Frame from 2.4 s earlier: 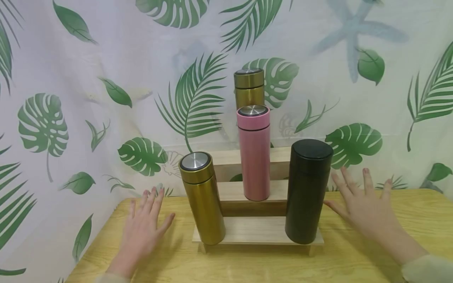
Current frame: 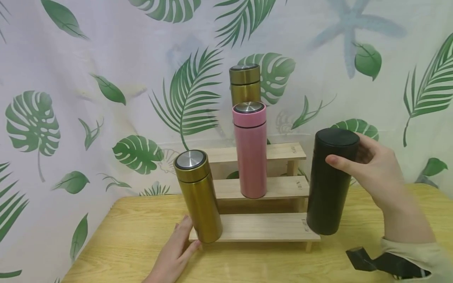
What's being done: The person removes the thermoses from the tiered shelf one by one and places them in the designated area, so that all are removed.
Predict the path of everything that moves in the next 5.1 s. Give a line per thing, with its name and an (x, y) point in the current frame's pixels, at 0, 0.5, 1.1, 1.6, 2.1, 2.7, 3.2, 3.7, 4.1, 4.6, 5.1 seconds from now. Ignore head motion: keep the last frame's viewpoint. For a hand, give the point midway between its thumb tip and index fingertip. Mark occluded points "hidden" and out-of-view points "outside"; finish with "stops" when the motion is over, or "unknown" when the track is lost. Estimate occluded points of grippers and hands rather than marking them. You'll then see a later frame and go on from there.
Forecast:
black thermos: (331, 182) (367, 170) (380, 172) stops
pink thermos: (251, 151) (251, 151) (251, 151) (251, 151) (251, 151) (251, 151) (256, 151) (286, 152) (331, 149) (338, 161) (330, 170)
right hand: (330, 148) (364, 137) (385, 139) (391, 138) (321, 121) (255, 117) (265, 120) (294, 118) (340, 111) (342, 126) (335, 139)

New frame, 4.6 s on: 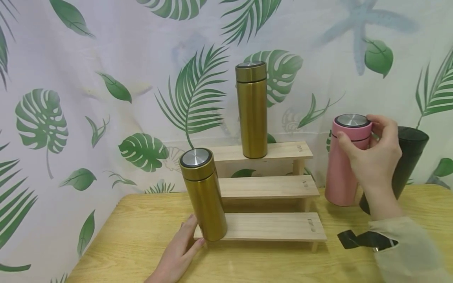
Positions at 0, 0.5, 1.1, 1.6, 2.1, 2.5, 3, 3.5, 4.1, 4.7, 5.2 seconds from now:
pink thermos: (345, 161) (337, 169) stops
gold thermos: (253, 111) (253, 111) (253, 111) (253, 111) (251, 112) (251, 111) (256, 115) (300, 153) (378, 196) (398, 204) (398, 205)
right hand: (351, 125) (343, 138) (342, 134) (283, 100) (255, 74) (251, 81) (262, 88) (301, 116) (377, 150) (399, 161) (406, 161)

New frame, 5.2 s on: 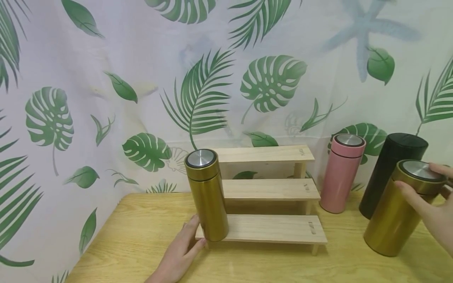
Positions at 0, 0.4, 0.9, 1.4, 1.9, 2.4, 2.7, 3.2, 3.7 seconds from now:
gold thermos: (207, 196) (207, 196) (207, 196) (208, 197) (215, 198) (263, 196) (303, 194) (347, 191) (349, 196)
right hand: (406, 166) (344, 163) (233, 166) (205, 167) (216, 170) (265, 165) (306, 161) (346, 154) (342, 158)

